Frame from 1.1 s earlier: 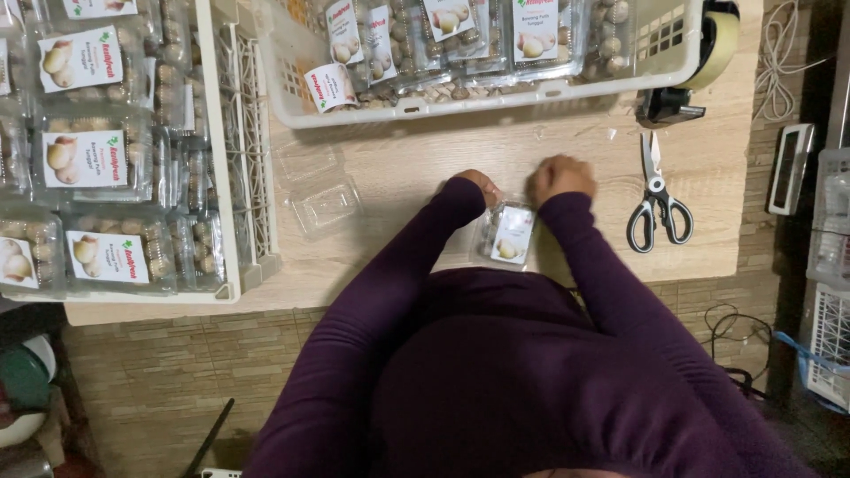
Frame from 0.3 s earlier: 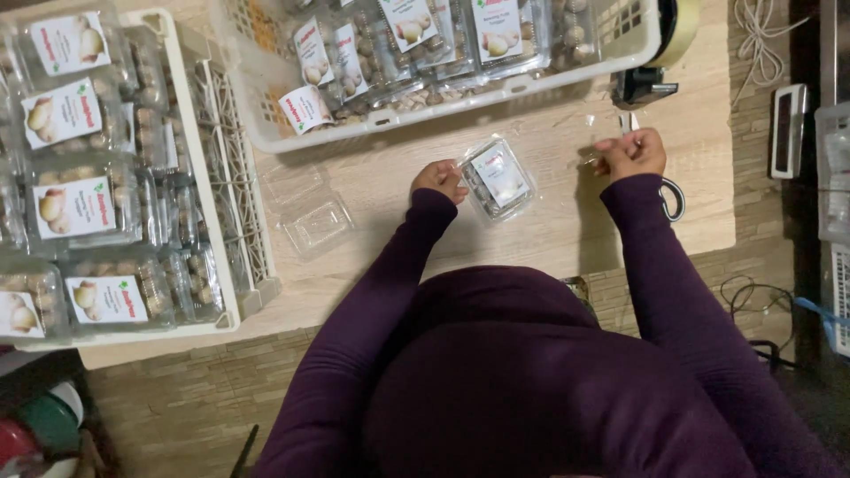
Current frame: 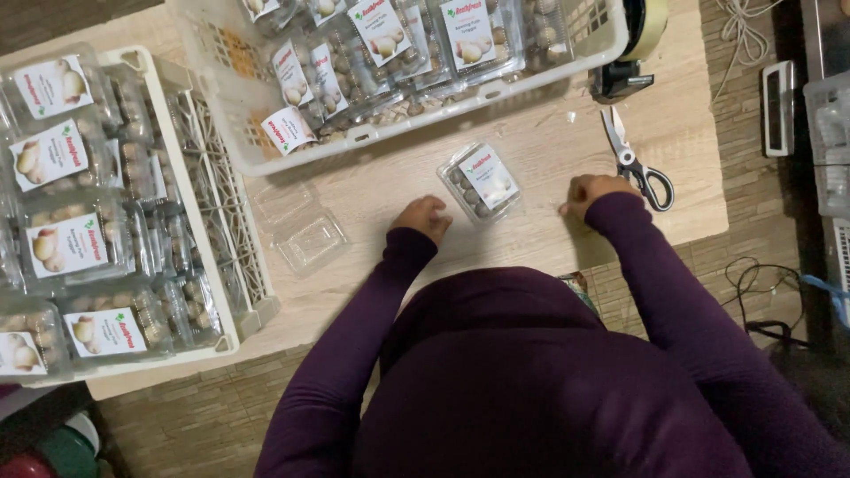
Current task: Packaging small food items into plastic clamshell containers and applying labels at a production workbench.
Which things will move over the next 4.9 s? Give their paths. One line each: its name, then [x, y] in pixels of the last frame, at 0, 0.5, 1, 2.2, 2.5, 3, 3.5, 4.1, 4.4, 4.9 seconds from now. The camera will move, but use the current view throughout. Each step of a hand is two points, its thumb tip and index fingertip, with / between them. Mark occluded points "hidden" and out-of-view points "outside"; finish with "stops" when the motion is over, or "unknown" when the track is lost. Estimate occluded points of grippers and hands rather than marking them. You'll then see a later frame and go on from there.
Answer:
left hand: [448, 218]/[442, 204] [408, 183]/[420, 213] [374, 198]/[401, 251] [595, 186]/[594, 174] [579, 186]/[585, 170] [636, 224]/[628, 222] [609, 203]/[610, 217] [524, 250]/[526, 257] [518, 250]/[518, 256] [524, 240]/[524, 247]
right hand: [570, 198]/[580, 193] [588, 145]/[575, 137] [489, 246]/[475, 228] [626, 189]/[615, 193] [618, 194]/[617, 184] [633, 218]/[639, 212] [628, 198]/[632, 208] outside outside outside

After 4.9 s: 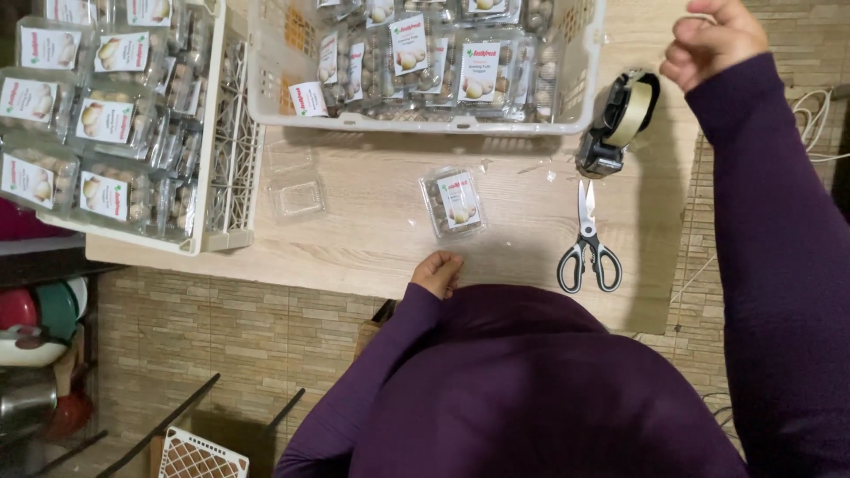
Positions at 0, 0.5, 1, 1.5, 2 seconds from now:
left hand: [460, 258]/[459, 265] [528, 238]/[524, 243] [603, 212]/[600, 233] [573, 188]/[576, 186] [600, 201]/[602, 225]
right hand: [680, 49]/[689, 13] [705, 145]/[713, 130] [639, 210]/[629, 189] [624, 217]/[621, 196] [641, 204]/[629, 189]

